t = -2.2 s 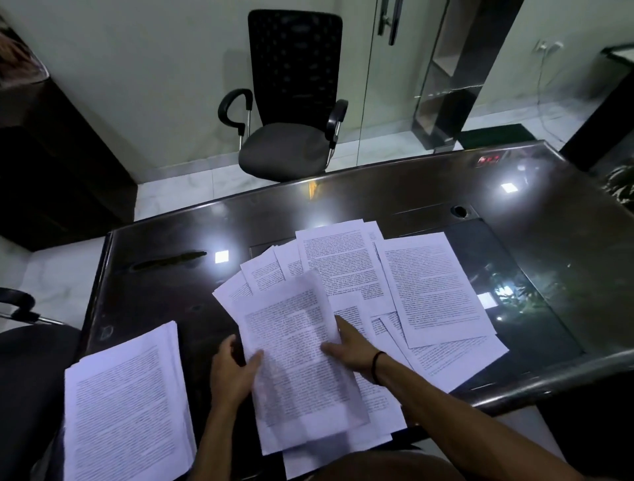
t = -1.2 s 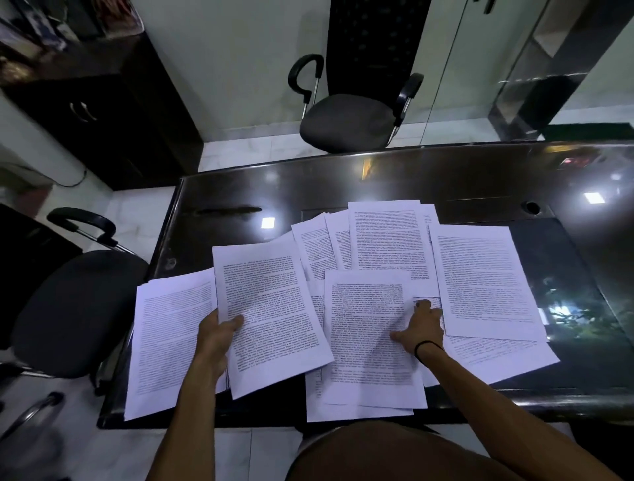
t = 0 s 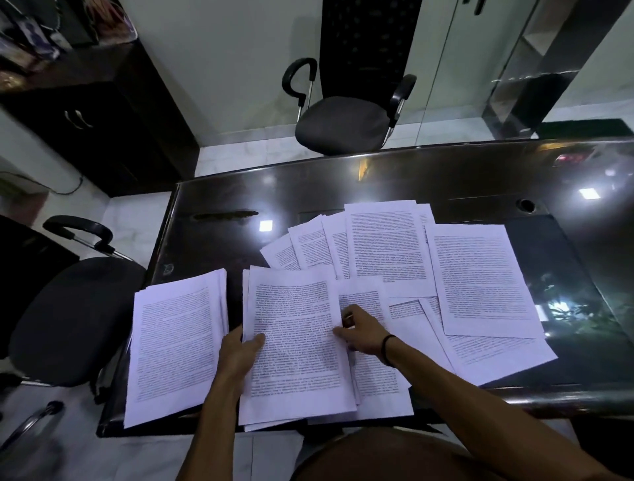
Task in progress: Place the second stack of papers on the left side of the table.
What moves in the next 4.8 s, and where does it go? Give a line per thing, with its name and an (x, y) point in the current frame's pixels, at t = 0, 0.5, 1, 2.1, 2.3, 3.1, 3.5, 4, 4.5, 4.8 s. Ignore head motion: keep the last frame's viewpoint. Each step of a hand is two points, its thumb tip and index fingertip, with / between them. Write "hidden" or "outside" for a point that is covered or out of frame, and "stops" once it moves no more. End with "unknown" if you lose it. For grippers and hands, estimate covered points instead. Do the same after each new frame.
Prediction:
gathered stack of printed papers: (295, 345) (275, 344) (300, 297) (299, 264) (302, 263) (303, 274) (295, 279) (300, 277) (295, 286) (297, 291)
printed sheet: (374, 352) (353, 346) (348, 275) (299, 255) (303, 250) hidden hidden hidden hidden hidden
printed sheet: (388, 248) (388, 248) (388, 248) (388, 248) (388, 248) (386, 240) (385, 243) (382, 236) (307, 252) (297, 270)
left hand: (265, 335)/(261, 322) (244, 335)/(239, 323) (286, 280)/(302, 277) (262, 253)/(247, 243) (273, 263)/(273, 253) (275, 273)/(269, 262) (270, 277)/(263, 266) (272, 277)/(267, 265) (265, 271)/(267, 263) (265, 281)/(266, 279)
right hand: (334, 331)/(341, 321) (358, 344)/(378, 318) (360, 244)/(361, 251) (330, 250)/(325, 246) (330, 252)/(324, 243) (394, 266)/(428, 247) (394, 268)/(427, 249) (413, 242)/(415, 241) (337, 272)/(340, 268) (329, 287)/(329, 275)

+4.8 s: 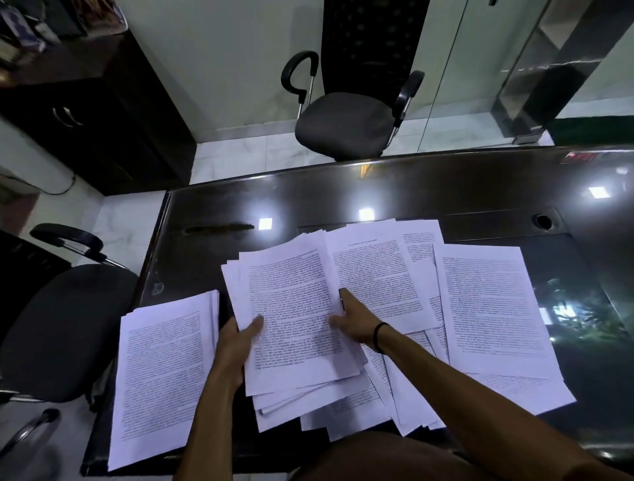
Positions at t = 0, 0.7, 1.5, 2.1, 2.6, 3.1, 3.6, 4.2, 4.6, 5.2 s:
gathered stack of printed papers: (294, 322) (271, 317) (272, 316) (372, 344) (390, 342) (381, 322) (407, 353) (378, 357) (377, 363) (364, 341)
printed sheet with heading: (379, 276) (364, 272) (315, 290) (386, 341) hidden hidden hidden hidden hidden hidden
printed sheet: (495, 309) (495, 309) (495, 309) (495, 309) (488, 311) (473, 281) (400, 344) hidden hidden hidden
printed sheet: (530, 392) (530, 392) (530, 392) (530, 392) (530, 392) (530, 392) (530, 392) (512, 358) (512, 357) (561, 341)
left hand: (259, 313)/(261, 308) (237, 307)/(228, 301) (241, 305)/(243, 289) (339, 335)/(332, 321) (354, 339)/(348, 327) (351, 308)/(346, 295) (368, 338)/(365, 329) (350, 350)/(340, 338) (347, 358)/(338, 347) (331, 328)/(323, 314)
right hand: (329, 319)/(329, 304) (388, 271)/(396, 262) (352, 285)/(352, 276) (416, 318)/(422, 307) (510, 322)/(538, 302) (501, 285)/(495, 283) (442, 330)/(438, 317) (500, 369)/(526, 325) (504, 365)/(535, 332) (545, 277)/(530, 280)

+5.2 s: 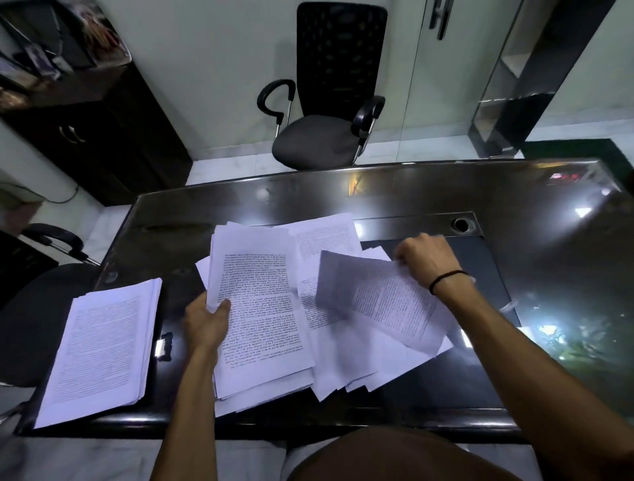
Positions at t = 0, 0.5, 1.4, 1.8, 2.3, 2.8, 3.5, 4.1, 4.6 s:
gathered stack of printed papers: (261, 315) (285, 316) (253, 333) (251, 324) (251, 325) (248, 326) (260, 327) (237, 331) (213, 326)
printed sheet: (381, 300) (303, 304) hidden hidden hidden hidden hidden hidden hidden
printed sheet: hidden hidden (331, 308) (333, 310) (332, 308) (322, 307) (263, 323) hidden hidden
printed sheet: hidden hidden (212, 211) (212, 211) (212, 211) (212, 211) (212, 211) (212, 211) (178, 222)
left hand: (228, 300)/(225, 290) (258, 293)/(263, 285) (223, 318)/(219, 312) (219, 311)/(216, 302) (220, 315)/(216, 307) (215, 314)/(213, 306) (233, 321)/(235, 314) (206, 326)/(204, 315) (180, 325)/(173, 312)
right hand: (411, 259)/(403, 263) (271, 286)/(263, 280) (334, 313)/(361, 289) (336, 317)/(373, 286) (342, 310)/(371, 279) (352, 297)/(355, 288) (281, 300)/(284, 290) (345, 313)/(371, 281) (278, 302)/(303, 271)

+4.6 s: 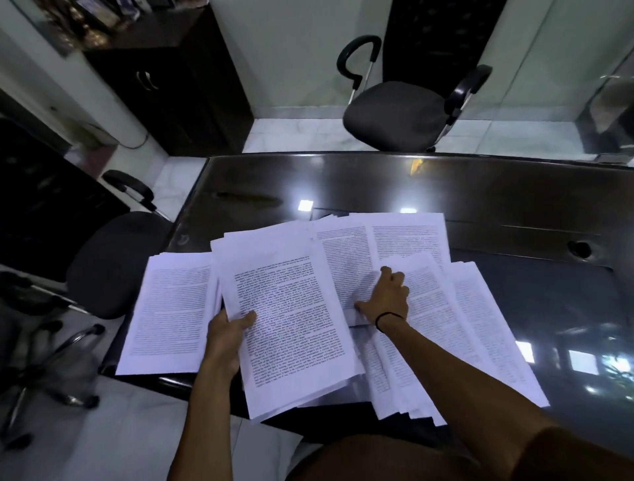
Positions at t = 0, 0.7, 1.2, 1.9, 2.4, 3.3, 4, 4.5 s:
gathered stack of printed papers: (287, 319) (301, 280) (285, 285) (291, 275) (271, 277) (302, 304) (278, 314) (268, 315)
printed sheet: (347, 270) (250, 268) (274, 296) (217, 423) (339, 324) (239, 315) hidden hidden
printed sheet: hidden (367, 381) (367, 381) (367, 381) (367, 381) (367, 381) (361, 308) (349, 306)
left hand: (256, 313)/(249, 298) (290, 262)/(303, 256) (268, 254)/(277, 242) (258, 267)/(261, 257) (239, 271)/(241, 260) (274, 283)/(275, 264) (246, 300)/(244, 287) (235, 304)/(232, 289)
right hand: (354, 303)/(384, 274) (361, 234)/(353, 232) (355, 205)/(358, 209) (362, 256)/(346, 270) (409, 289)/(412, 288) (326, 279)/(326, 264) (385, 323)/(431, 304) (393, 302)/(406, 292)

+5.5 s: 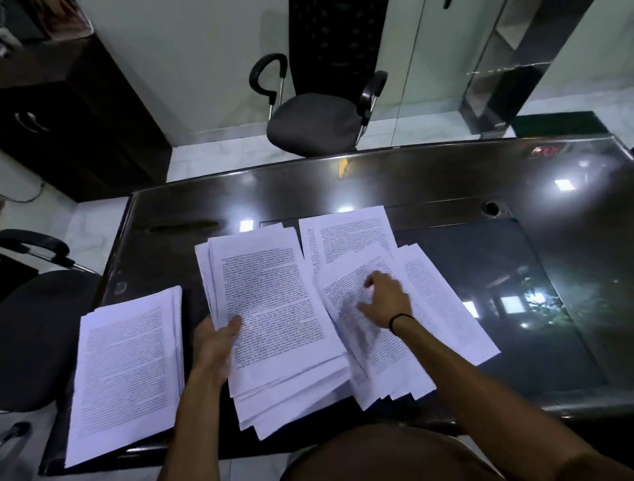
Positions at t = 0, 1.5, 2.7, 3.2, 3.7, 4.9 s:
gathered stack of printed papers: (272, 322) (270, 350) (243, 344) (261, 312) (276, 322) (283, 311)
printed sheet: (371, 317) (376, 290) hidden hidden hidden hidden
printed sheet: hidden (356, 368) (357, 319) (339, 311) (297, 315) hidden
printed sheet: (347, 235) (347, 235) (347, 235) (347, 235) (347, 235) (364, 264)
left hand: (240, 315)/(229, 304) (235, 344)/(223, 331) (209, 345)/(197, 338) (236, 291)/(229, 280) (253, 311)/(254, 302) (251, 299)/(247, 291)
right hand: (360, 307)/(375, 286) (410, 278)/(411, 283) (387, 329)/(399, 296) (325, 251)/(327, 261) (298, 273)/(328, 227) (374, 274)/(408, 252)

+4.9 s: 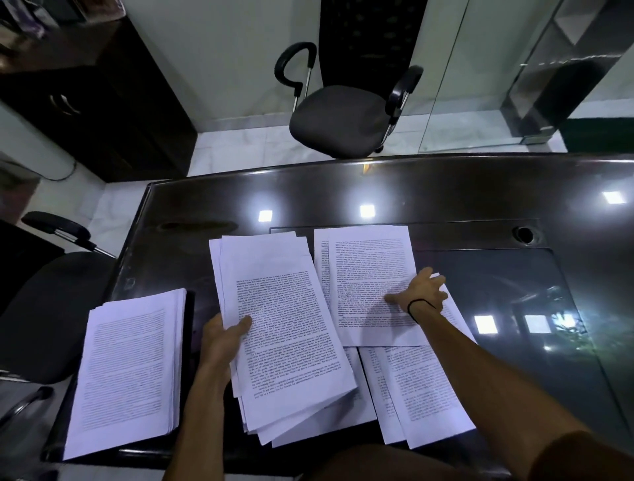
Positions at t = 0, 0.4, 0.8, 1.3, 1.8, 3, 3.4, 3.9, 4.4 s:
gathered stack of printed papers: (282, 332) (264, 338) (272, 331) (272, 335) (252, 333) (278, 368) (328, 352) (315, 344) (337, 367)
printed sheet: (374, 285) (361, 274) (285, 324) hidden hidden hidden hidden hidden hidden
printed sheet: (321, 263) (321, 263) (321, 263) (321, 263) (353, 277) (280, 348) hidden hidden hidden
printed sheet: (421, 377) (421, 377) (421, 377) (421, 377) (421, 377) (421, 377) (438, 367) (457, 335) (357, 371)
left hand: (251, 317)/(248, 308) (232, 320)/(226, 308) (233, 317)/(232, 304) (240, 332)/(231, 315) (217, 327)/(207, 314) (240, 367)/(232, 348) (295, 351)/(294, 338) (283, 336)/(275, 318) (282, 337)/(295, 338)
right hand: (384, 298)/(424, 278) (393, 273)/(395, 269) (319, 308)/(324, 302) (337, 307)/(353, 293) (380, 297)/(388, 288) (380, 346)/(396, 323) (447, 363)/(485, 336) (480, 321)/(475, 318) (372, 346)/(369, 333)

